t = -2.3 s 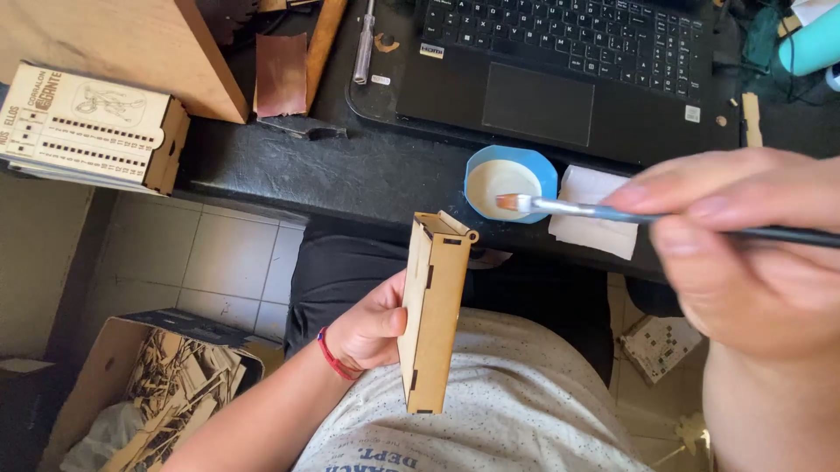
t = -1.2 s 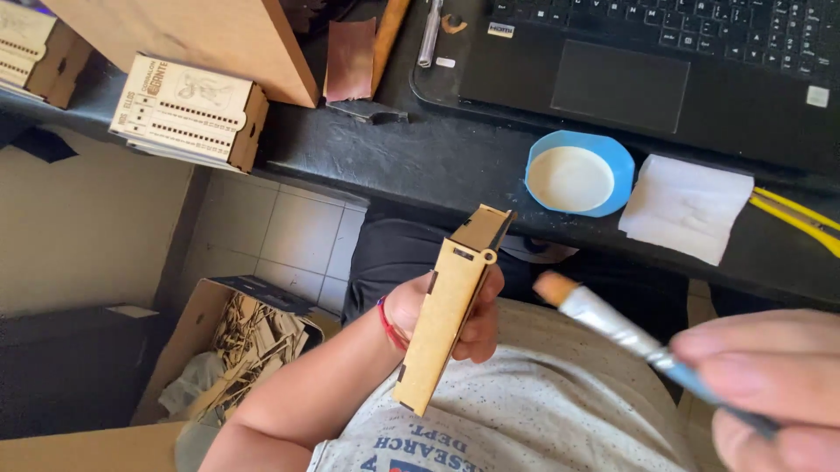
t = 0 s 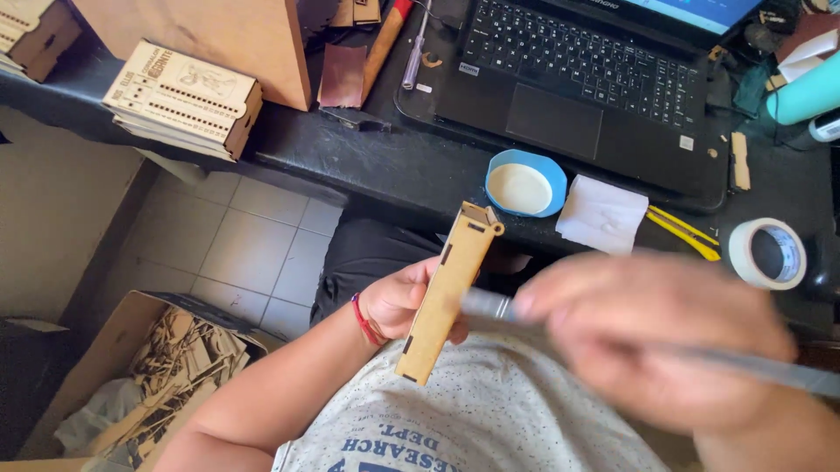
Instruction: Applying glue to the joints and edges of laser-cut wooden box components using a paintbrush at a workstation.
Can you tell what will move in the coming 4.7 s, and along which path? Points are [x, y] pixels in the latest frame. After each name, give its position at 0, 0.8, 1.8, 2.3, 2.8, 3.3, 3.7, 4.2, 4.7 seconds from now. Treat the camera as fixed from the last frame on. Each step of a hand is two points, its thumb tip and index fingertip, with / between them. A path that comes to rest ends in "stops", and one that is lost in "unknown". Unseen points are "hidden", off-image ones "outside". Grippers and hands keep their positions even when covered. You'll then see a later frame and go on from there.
laser-cut wooden box: [448, 294] [457, 285] [467, 266] [465, 266] [462, 264] [447, 249] [436, 275] [441, 261] [454, 258]
paintbrush with dark handle: [643, 341] [623, 335] [647, 328] [639, 331] [657, 315] [587, 423] [598, 323] [531, 384] [507, 392]
left hand: [421, 293]/[461, 287] [422, 295]/[475, 273] [435, 281]/[481, 245] [432, 280]/[480, 247] [429, 276]/[477, 241] [416, 270]/[458, 252] [405, 281]/[462, 274] [409, 275]/[454, 268] [416, 274]/[467, 255]
right hand: [564, 336]/[558, 321] [535, 319]/[534, 308] [568, 289]/[584, 272] [567, 304]/[579, 286] [605, 314]/[615, 294] [598, 467]/[608, 423] [594, 355]/[611, 321] [509, 413]/[519, 376] [465, 415]/[482, 391]

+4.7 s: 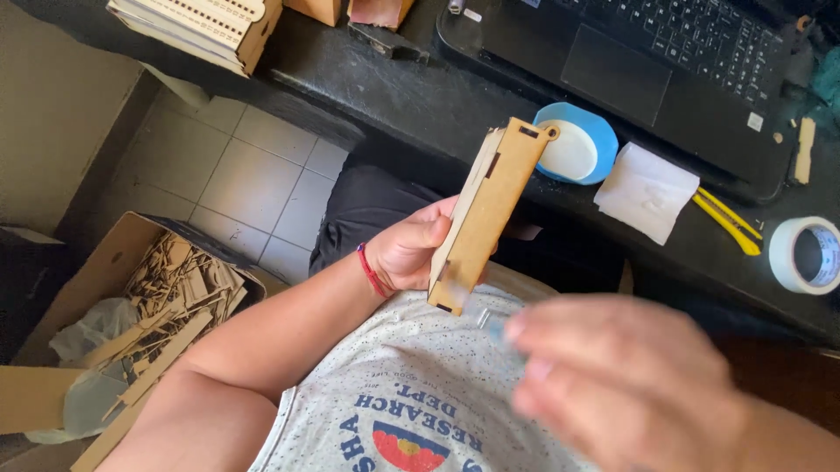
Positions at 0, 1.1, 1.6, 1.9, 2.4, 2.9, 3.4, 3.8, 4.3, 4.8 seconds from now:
laser-cut wooden box: [486, 215] [487, 208] [488, 214] [486, 215] [494, 230] [539, 212] [555, 211] [550, 213] [494, 156] [468, 154]
paintbrush with dark handle: [558, 374] [581, 387] [721, 297] [712, 278] [820, 155] outside [717, 240] [734, 239] [777, 293] [676, 312]
left hand: [443, 228]/[499, 214] [446, 224]/[496, 209] [447, 227]/[499, 211] [445, 228]/[498, 214] [452, 240]/[508, 215] [513, 259]/[497, 202] [524, 259]/[500, 200] [517, 257]/[491, 200] [465, 195]/[505, 172] [443, 178]/[486, 166]
right hand: [502, 391]/[531, 370] [523, 392]/[544, 364] [644, 311]/[645, 289] [635, 266]/[620, 256] [755, 156]/[769, 159] outside [655, 223]/[663, 225] [701, 212]/[693, 226] outside/[823, 287] [653, 354]/[686, 312]

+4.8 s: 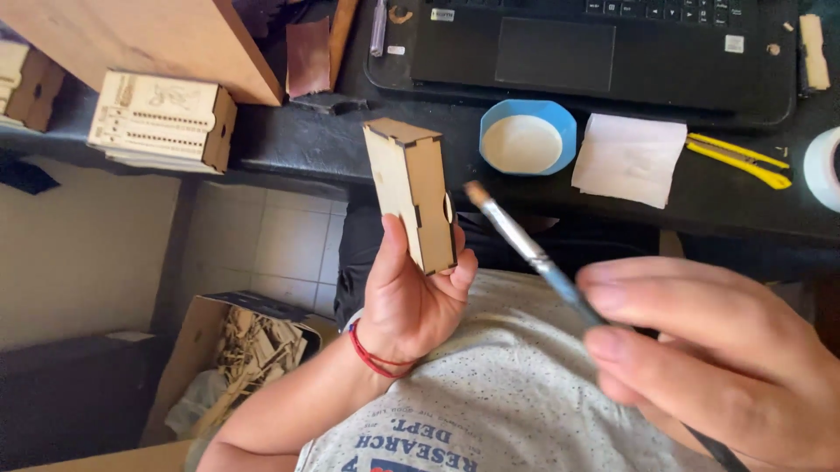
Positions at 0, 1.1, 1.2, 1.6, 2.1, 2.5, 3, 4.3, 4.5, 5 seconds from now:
laser-cut wooden box: [411, 194] [393, 196] [389, 193] [392, 195] [413, 198] [413, 196] [391, 197] [375, 179] stops
paintbrush with dark handle: [597, 325] [711, 130] [656, 145] [628, 136] [647, 129] [563, 233] [481, 322] [563, 273] [558, 265] [552, 292]
left hand: [392, 223]/[433, 199] [382, 217]/[410, 195] [381, 218]/[405, 194] [382, 223]/[409, 199] [403, 220]/[432, 200] [397, 220]/[428, 197] [372, 219]/[416, 208] [364, 213]/[400, 180] [366, 214]/[399, 180] [365, 215]/[398, 188]
right hand: [592, 370]/[594, 329] [622, 125]/[627, 120] [597, 132]/[599, 131] [589, 136]/[586, 130] [656, 119]/[640, 125] [545, 237]/[552, 218] [504, 362]/[486, 342] [564, 279]/[567, 256] [537, 268]/[544, 246] [525, 292]/[533, 265]

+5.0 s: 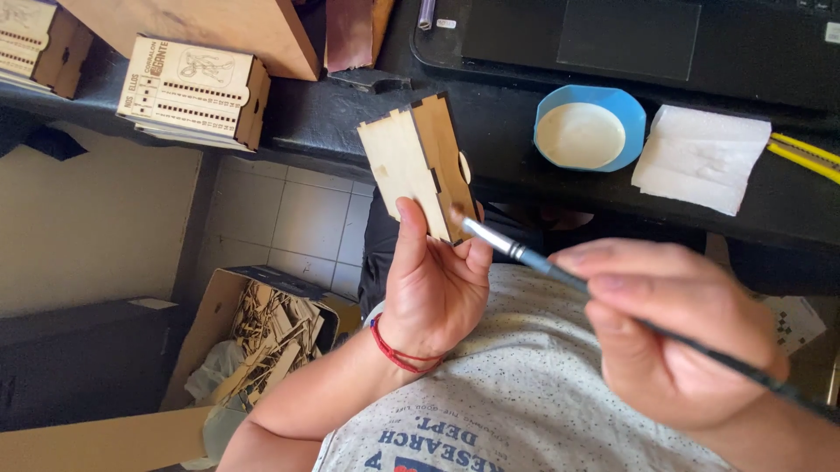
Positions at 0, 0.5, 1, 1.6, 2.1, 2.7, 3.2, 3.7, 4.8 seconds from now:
laser-cut wooden box: [419, 169] [419, 167] [434, 176] [439, 179] [447, 185] stops
paintbrush with dark handle: [630, 315] [624, 339] [637, 275] [711, 252] [651, 308] [678, 304] [693, 288] [699, 276] [645, 335]
left hand: [404, 206]/[440, 178] [403, 206]/[442, 180] [441, 212]/[448, 168] [424, 209]/[459, 179] [422, 216]/[475, 197] [422, 216]/[475, 200] [422, 217]/[473, 197] stops
right hand: [595, 311]/[607, 281] [581, 329]/[584, 299] [569, 251]/[562, 239] [739, 287]/[767, 260] [590, 301]/[613, 278] [598, 290]/[614, 258] [634, 285]/[649, 248] [643, 273]/[660, 244] [594, 340]/[635, 307]

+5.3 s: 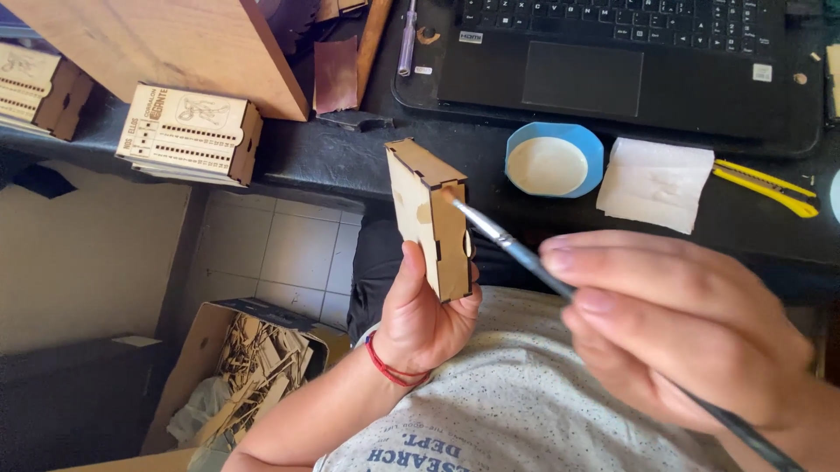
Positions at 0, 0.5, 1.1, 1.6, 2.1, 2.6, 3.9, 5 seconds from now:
laser-cut wooden box: [430, 218] [429, 218] [432, 210] [425, 208] [416, 198] [430, 192] [424, 206] [426, 212]
paintbrush with dark handle: [617, 334] [583, 341] [623, 330] [591, 359] [626, 357] [610, 278] [667, 272] [614, 356]
left hand: [409, 247]/[453, 228] [411, 248]/[451, 221] [416, 244]/[449, 210] [410, 236]/[446, 205] [408, 230]/[444, 204] [451, 238]/[453, 210] [406, 244]/[441, 213] [413, 250]/[435, 206]
right hand: [564, 332]/[577, 300] [551, 342]/[564, 318] [576, 323]/[592, 299] [550, 350]/[562, 330] [592, 347]/[604, 323] [571, 267]/[584, 257] [690, 304]/[704, 271] [554, 347]/[571, 318]

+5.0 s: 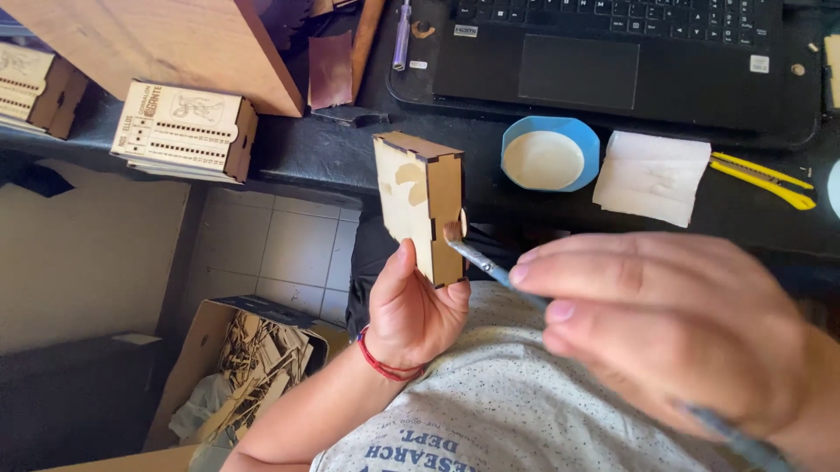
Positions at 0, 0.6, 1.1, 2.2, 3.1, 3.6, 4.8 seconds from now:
laser-cut wooden box: [421, 207] [422, 204] [425, 201] [434, 202] [449, 215] [449, 213] [459, 217]
paintbrush with dark handle: [604, 347] [629, 288] [622, 358] [637, 363] [717, 277] [654, 324] [611, 340]
left hand: [409, 246]/[431, 201] [410, 246]/[433, 207] [411, 241]/[435, 200] [418, 243]/[444, 204] [428, 255]/[461, 215] [426, 251]/[458, 212] [431, 255]/[468, 224]
right hand: [545, 340]/[562, 311] [576, 293]/[587, 266] [580, 367]/[587, 335] [594, 371]/[597, 341] [753, 325]/[761, 268] [585, 327]/[600, 280] [594, 367]/[596, 319]

